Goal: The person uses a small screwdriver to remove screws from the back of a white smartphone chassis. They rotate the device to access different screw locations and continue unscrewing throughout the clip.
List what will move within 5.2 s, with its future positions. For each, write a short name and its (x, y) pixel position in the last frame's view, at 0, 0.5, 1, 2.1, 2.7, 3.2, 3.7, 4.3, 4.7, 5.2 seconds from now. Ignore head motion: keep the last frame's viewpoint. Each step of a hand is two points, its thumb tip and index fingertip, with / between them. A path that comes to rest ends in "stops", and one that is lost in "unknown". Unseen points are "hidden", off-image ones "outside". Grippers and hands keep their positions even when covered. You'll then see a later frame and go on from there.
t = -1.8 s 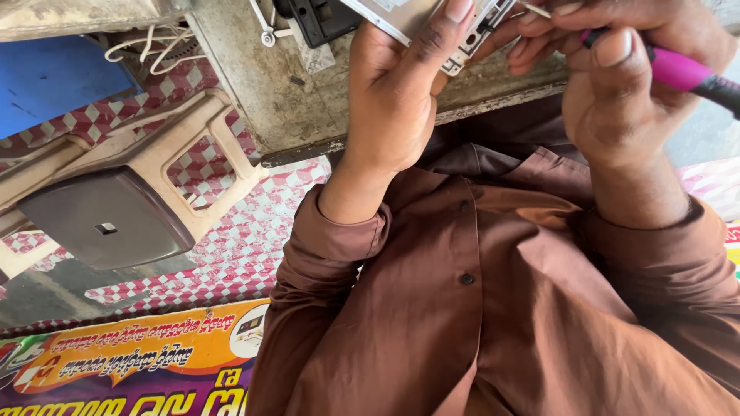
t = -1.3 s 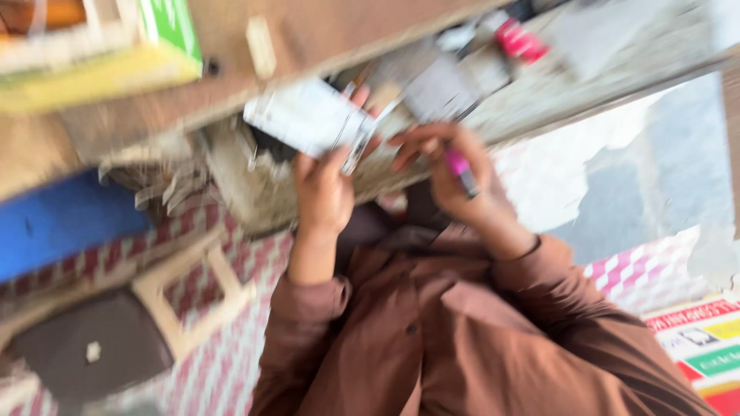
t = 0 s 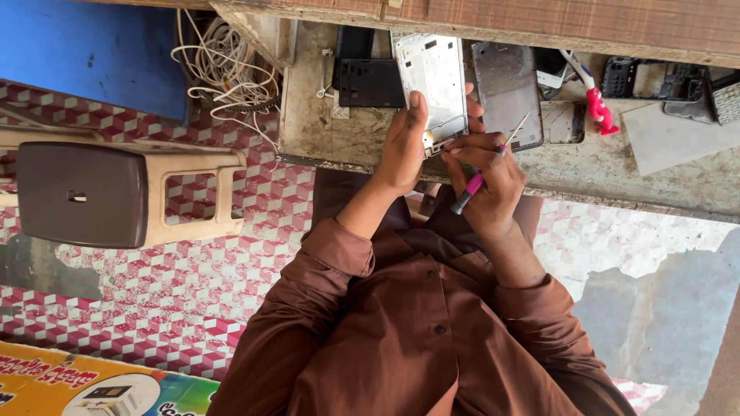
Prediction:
white smartphone chassis: (432, 83) (439, 89) (432, 96) (427, 103) (440, 109) (431, 119) (431, 122) (434, 126) stops
pink and black precision screwdriver: (487, 169) (484, 170) (471, 193) (479, 217) (492, 201) (485, 202) (495, 200) (503, 195) (498, 200) (499, 201)
left hand: (412, 93)/(468, 86) (418, 101)/(471, 97) (407, 104)/(465, 100) (398, 99)/(464, 102) (405, 103)/(466, 112) (414, 118)/(426, 144) (411, 118)/(425, 144) (417, 118)/(425, 145) stops
right hand: (442, 151)/(460, 151) (456, 155)/(458, 156) (460, 176)/(460, 172) (462, 190)/(471, 186) (457, 180)/(473, 181) (454, 177)/(467, 176) (457, 176)/(470, 178) stops

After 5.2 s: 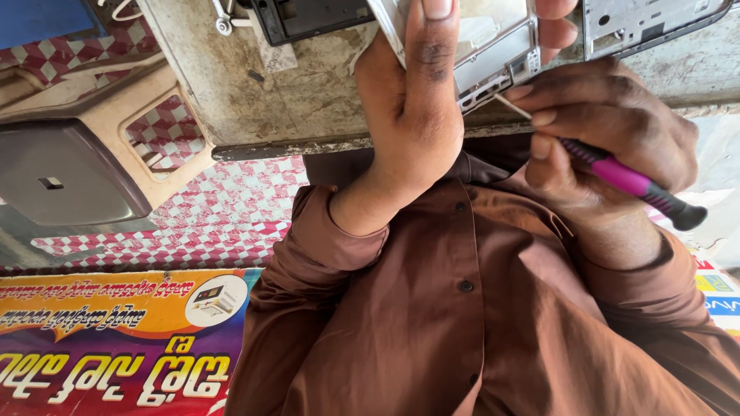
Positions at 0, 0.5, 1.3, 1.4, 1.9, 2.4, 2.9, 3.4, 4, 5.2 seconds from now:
white smartphone chassis: (472, 16) (468, 17) (476, 22) (475, 21) (468, 1) outside outside outside outside (509, 27)
pink and black precision screwdriver: (601, 165) (593, 167) (607, 164) (595, 169) (597, 164) (591, 160) (575, 163) (595, 158) (569, 168) (602, 154)
left hand: (433, 16)/(457, 45) (430, 19)/(452, 36) (436, 19)/(460, 46) (436, 20)/(460, 47) (426, 19)/(465, 18) (427, 8)/(479, 8) (431, 0)/(476, 1) (435, 7)/(493, 6) (435, 6)/outside (485, 8)/(485, 0)
right hand: (525, 128)/(544, 119) (526, 125)/(546, 118) (531, 126)/(550, 114) (530, 128)/(551, 115) (526, 123)/(545, 115) (525, 124)/(539, 109) (528, 128)/(539, 112) (523, 114)/(540, 111) (522, 123)/(529, 120) (527, 127)/(534, 115)

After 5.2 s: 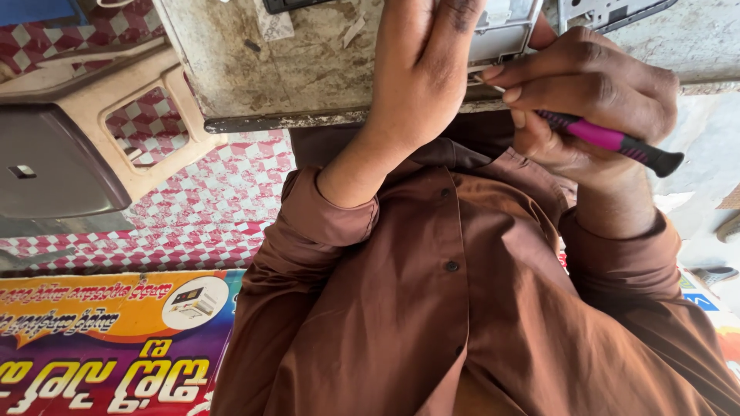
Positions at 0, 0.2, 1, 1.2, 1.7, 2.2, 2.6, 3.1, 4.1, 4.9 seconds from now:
white smartphone chassis: (491, 12) (495, 6) outside outside outside outside outside outside outside outside
pink and black precision screwdriver: (576, 126) (573, 127) (573, 130) (567, 133) (546, 139) (568, 128) (565, 127) (555, 132) (559, 134) (534, 162)
left hand: outside outside outside outside outside outside outside outside (426, 0)/outside (421, 30)/outside
right hand: (508, 102)/(515, 93) (505, 96)/(514, 89) (505, 88)/(518, 85) (498, 96)/(513, 89) (485, 93)/(503, 92) (497, 88)/(515, 81) (495, 89)/(510, 83) (493, 85)/(511, 87) (500, 87)/(507, 83) (487, 116)/(499, 110)

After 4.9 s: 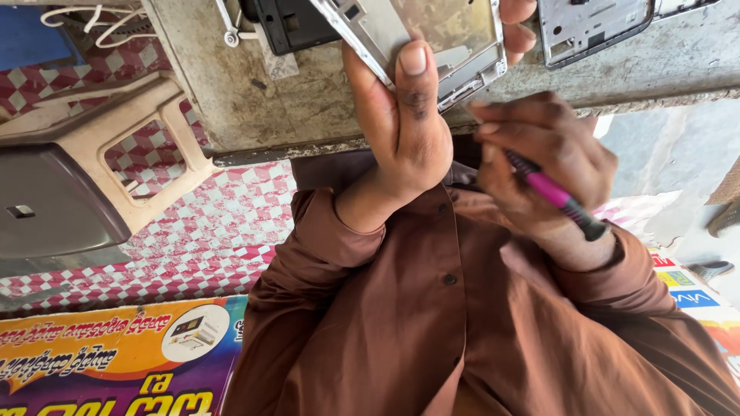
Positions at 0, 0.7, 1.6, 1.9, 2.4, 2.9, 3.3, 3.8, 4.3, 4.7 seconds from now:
white smartphone chassis: (425, 23) (432, 17) (438, 12) (441, 12) (441, 12) (441, 13) (438, 15) stops
pink and black precision screwdriver: (532, 177) (520, 173) (539, 158) (549, 152) (533, 160) (542, 156) (536, 159) (545, 155) (548, 154) (541, 156)
left hand: (416, 62)/(395, 4) (407, 37)/outside (404, 13)/outside (403, 12)/outside (408, 15)/outside (408, 28)/(406, 0) (406, 30)/outside (407, 26)/outside (405, 25)/outside (408, 23)/outside
right hand: (483, 136)/(495, 131) (474, 128)/(485, 125) (488, 112)/(499, 108) (492, 123)/(501, 112) (484, 124)/(495, 116) (487, 115)/(499, 111) (486, 117)/(498, 111) (495, 105)/(506, 107) (498, 105)/(509, 104) (492, 106)/(505, 106)

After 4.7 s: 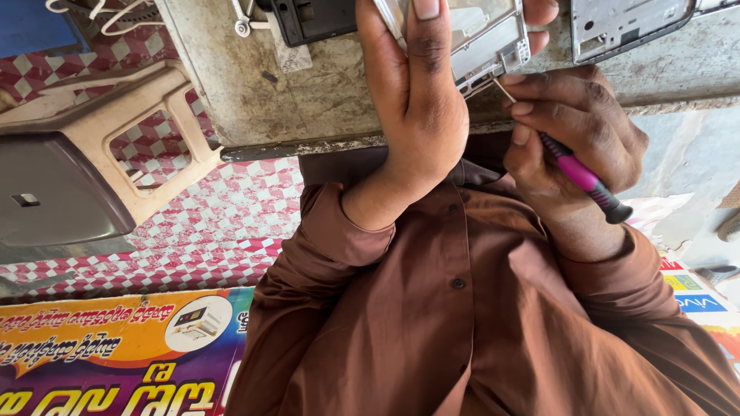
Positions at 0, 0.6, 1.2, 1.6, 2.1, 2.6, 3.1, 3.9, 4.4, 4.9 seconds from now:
white smartphone chassis: (462, 12) (458, 13) (453, 10) (454, 0) (459, 2) (458, 1) (462, 2) (473, 11) (485, 12) (483, 27)
pink and black precision screwdriver: (563, 158) (552, 164) (549, 164) (553, 161) (557, 163) (558, 160) (565, 158) (568, 156) (590, 140) (585, 138)
left hand: (428, 14)/outside (420, 12)/outside (420, 15)/outside (423, 10)/outside (429, 8)/outside (427, 21)/outside (429, 21)/outside (432, 9)/outside (448, 14)/outside (440, 12)/(448, 2)
right hand: (513, 104)/(527, 105) (505, 120)/(517, 115) (501, 114)/(514, 113) (508, 118)/(516, 110) (503, 116)/(515, 116) (509, 117)/(518, 115) (510, 111)/(520, 105) (505, 116)/(518, 108) (517, 101)/(529, 94) (514, 108)/(521, 101)

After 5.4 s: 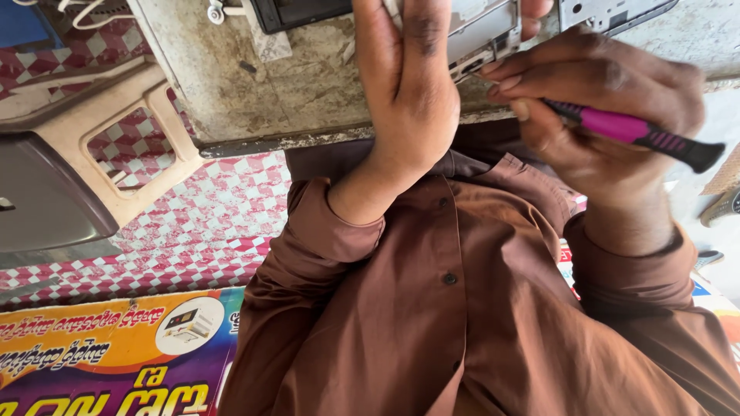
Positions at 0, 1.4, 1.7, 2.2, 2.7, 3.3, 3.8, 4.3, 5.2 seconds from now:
white smartphone chassis: (472, 9) (478, 21) (481, 23) (467, 19) outside outside outside stops
pink and black precision screwdriver: (589, 118) (601, 104) (580, 111) (567, 145) (561, 151) (571, 142) (551, 148) (557, 143) (570, 143)
left hand: (422, 7)/outside (438, 6)/outside (438, 2)/(451, 4) (420, 2)/outside outside outside outside outside (418, 6)/outside
right hand: (507, 91)/(511, 88) (502, 94)/(523, 82) (501, 100)/(539, 83) (503, 110)/(533, 98) (502, 110)/(512, 108) (523, 117)/(554, 97) (497, 117)/(531, 107) (503, 114)/(538, 98) (517, 107)/(525, 108)

